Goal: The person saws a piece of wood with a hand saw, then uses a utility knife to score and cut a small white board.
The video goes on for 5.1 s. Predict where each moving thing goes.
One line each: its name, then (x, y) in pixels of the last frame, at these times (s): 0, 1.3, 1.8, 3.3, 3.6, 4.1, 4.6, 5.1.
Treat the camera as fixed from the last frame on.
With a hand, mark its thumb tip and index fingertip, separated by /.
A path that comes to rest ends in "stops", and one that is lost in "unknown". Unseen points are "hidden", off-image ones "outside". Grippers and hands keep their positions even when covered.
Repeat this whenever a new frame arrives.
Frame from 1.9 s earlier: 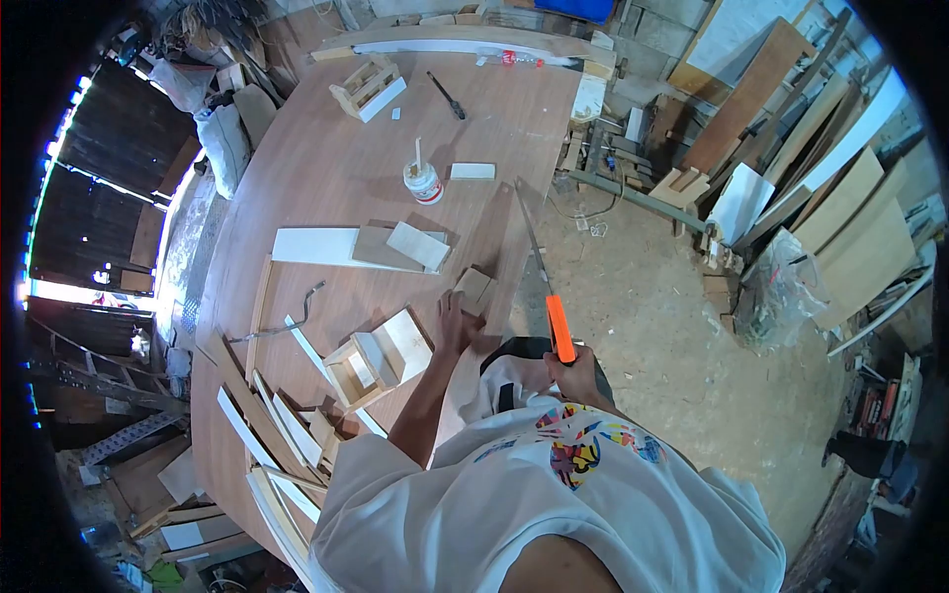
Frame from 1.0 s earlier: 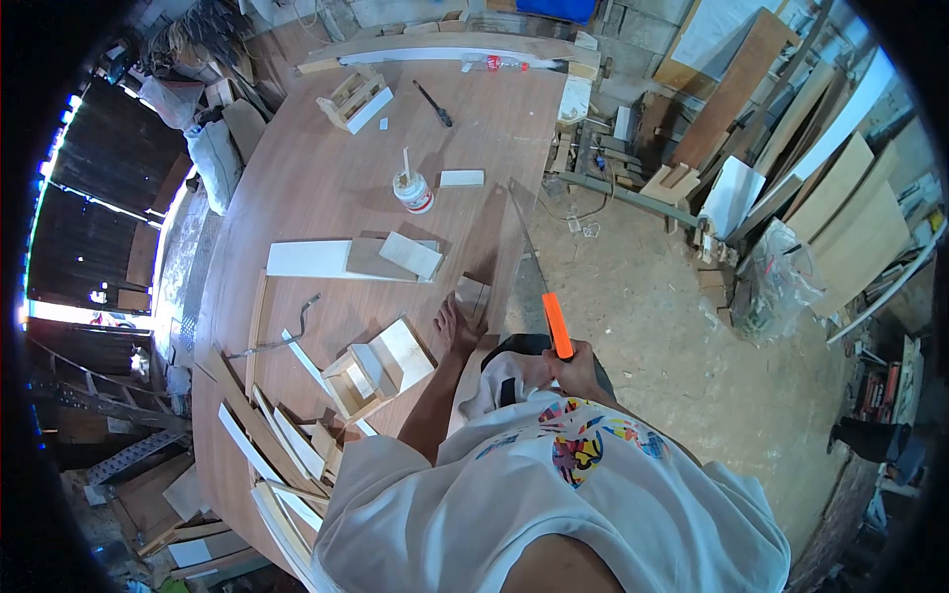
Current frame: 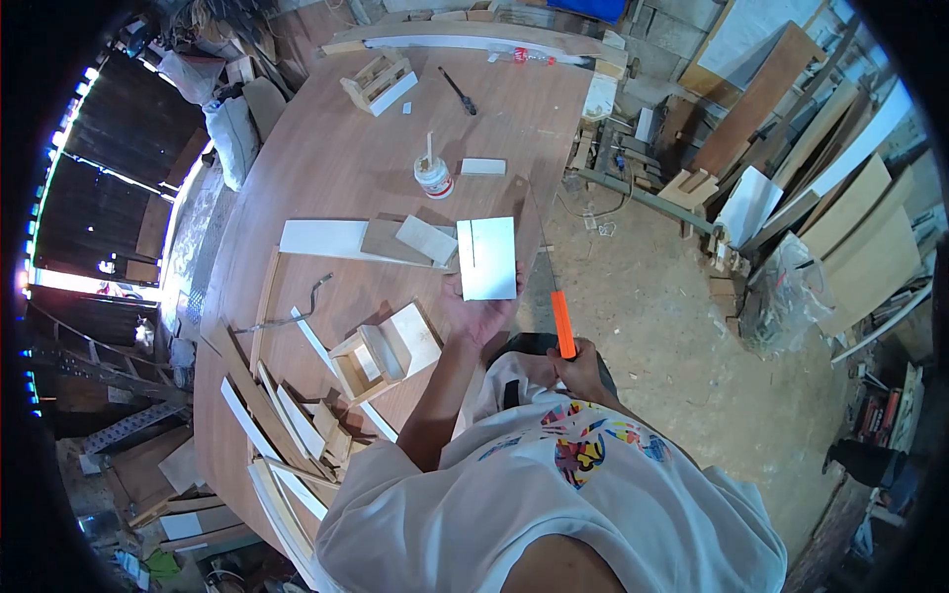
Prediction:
hand saw with orange and black handle: (555, 291) (554, 292) (554, 292) (552, 295) (552, 296) (551, 296) (568, 296) (592, 304)
small white board with a saw cut: (486, 258) (493, 262) (496, 261) (498, 265) (498, 265) (494, 268) (502, 267) (502, 287)
left hand: (459, 268)/(501, 250) (469, 272)/(510, 254) (469, 271)/(510, 252) (474, 276)/(513, 258) (473, 278)/(514, 260) (468, 279)/(510, 260) (484, 276)/(498, 267) (511, 310)/(486, 281)
right hand: (549, 352)/(555, 359) (549, 353)/(556, 362) (549, 353)/(556, 363) (548, 356)/(557, 365) (548, 356)/(558, 366) (546, 357)/(552, 365) (558, 356)/(563, 365) (577, 360)/(580, 370)

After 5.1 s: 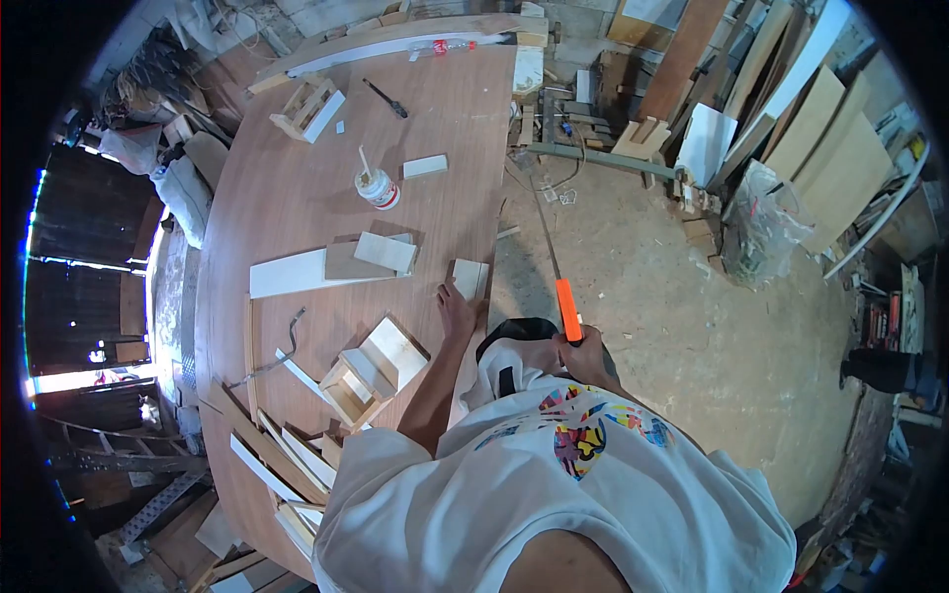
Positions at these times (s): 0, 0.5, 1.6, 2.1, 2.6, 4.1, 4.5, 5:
hand saw with orange and black handle: (559, 277) (550, 286) (523, 239) (524, 245) (525, 237) (516, 201) (507, 219) (512, 213)
small white board with a saw cut: (469, 280) (472, 284) (499, 254) (499, 255) (500, 255) (498, 262) (500, 266) hidden
left hand: (483, 301)/(452, 279) (464, 271)/(465, 254) (487, 241)/(497, 224) (487, 244)/(498, 225) (489, 243)/(498, 222) (491, 241)/(495, 223) (499, 241)/(497, 227) (501, 248)/(496, 232)
right hand: (557, 337)/(562, 347) (553, 332)/(557, 340) (509, 305)/(516, 279) (505, 312)/(517, 286) (500, 296)/(512, 272) (507, 188)/(511, 191) (500, 208)/(498, 213) (501, 207)/(501, 207)

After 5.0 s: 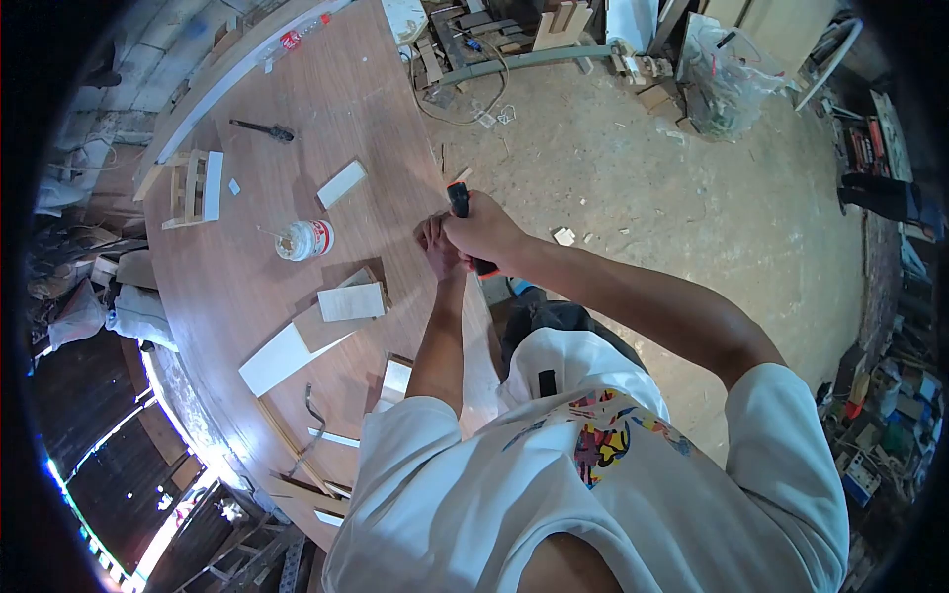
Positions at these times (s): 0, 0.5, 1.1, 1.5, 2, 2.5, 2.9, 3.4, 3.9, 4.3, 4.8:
hand saw with orange and black handle: (469, 230) (460, 206) (458, 216) (454, 217) (471, 235) (460, 213) (457, 210) (483, 245) (458, 217) (459, 221) (495, 244)
small white board with a saw cut: hidden hidden (475, 259) (475, 261) (475, 259) (475, 257) (475, 259) (448, 220) (450, 220) stops
right hand: (451, 227)/(453, 231) (433, 208)/(437, 205) (448, 213)/(448, 210) (449, 211)/(449, 214) (450, 241)/(452, 239) (452, 216)/(450, 214) (446, 214)/(444, 215) (466, 258)/(465, 250) (452, 220)/(452, 215) (445, 219)/(444, 216) (478, 255)/(483, 249)

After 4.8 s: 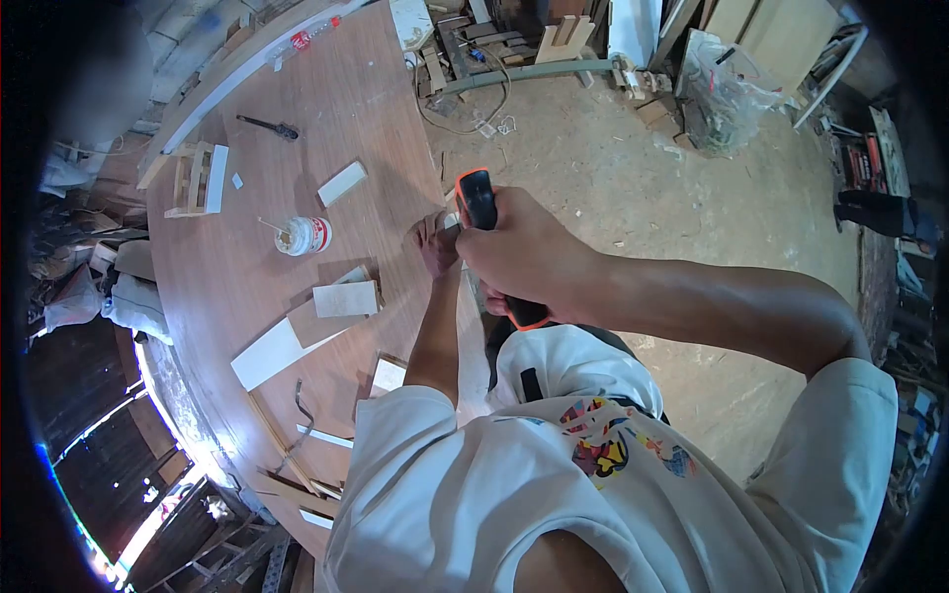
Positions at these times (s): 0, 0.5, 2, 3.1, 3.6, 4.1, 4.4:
hand saw with orange and black handle: (483, 234) (457, 219) (473, 227) (475, 213) (459, 217) (461, 209) (486, 221)
small white board with a saw cut: (451, 224) hidden hidden (450, 215) (462, 239) (474, 263) (455, 220)
right hand: (466, 244)/(472, 238) (450, 224)/(451, 220) (463, 232)/(471, 220) (460, 221)/(470, 214) (449, 218)/(461, 211) (448, 212)/(455, 208) (473, 226)/(474, 220)

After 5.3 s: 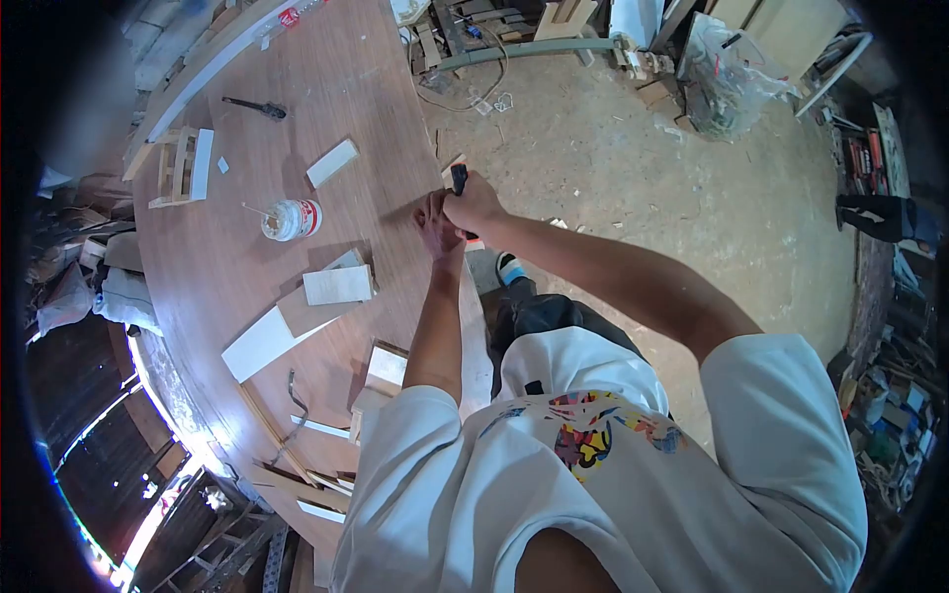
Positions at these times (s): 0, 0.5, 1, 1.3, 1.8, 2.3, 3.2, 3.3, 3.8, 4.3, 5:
hand saw with orange and black handle: (461, 196) (483, 189) (458, 199) (461, 191) (483, 197) (463, 203) (477, 209) (473, 206) (460, 196) (478, 207) (462, 199)
right hand: (451, 198)/(457, 190) (463, 198)/(471, 204) (454, 199)/(457, 190) (451, 197)/(457, 192) (472, 203)/(473, 196) (454, 204)/(460, 196) (467, 212)/(470, 206) (462, 207)/(465, 201) (453, 202)/(454, 195) (465, 214)/(466, 210) (453, 204)/(455, 198)

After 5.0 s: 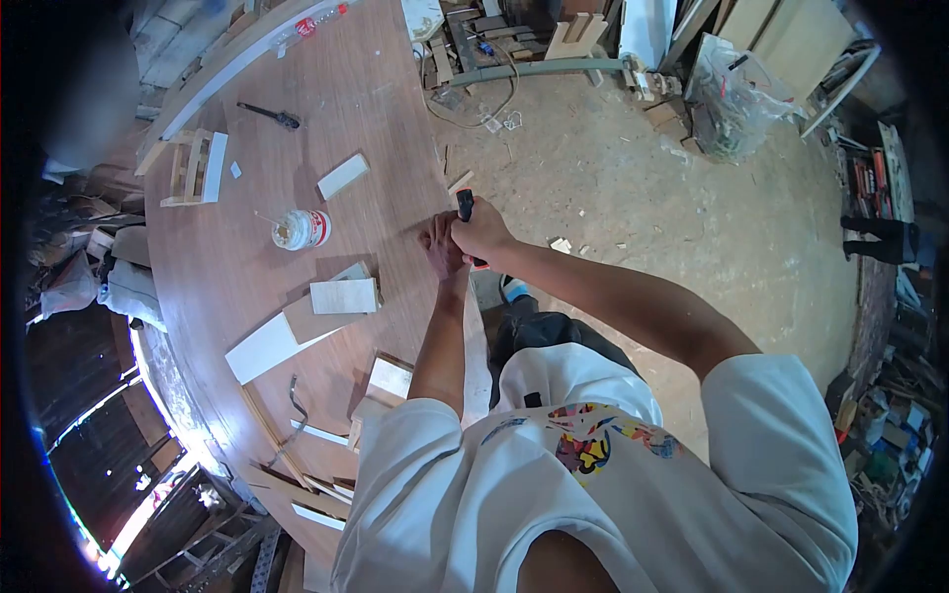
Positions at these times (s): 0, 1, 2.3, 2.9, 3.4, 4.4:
hand saw with orange and black handle: (467, 219) (469, 221) (467, 222) (484, 229) (467, 224) (476, 216)
right hand: (458, 224)/(460, 218) (460, 230)/(468, 219) (460, 226)/(462, 219) (473, 236)/(476, 233) (460, 236)/(465, 225) (465, 227)/(466, 224)

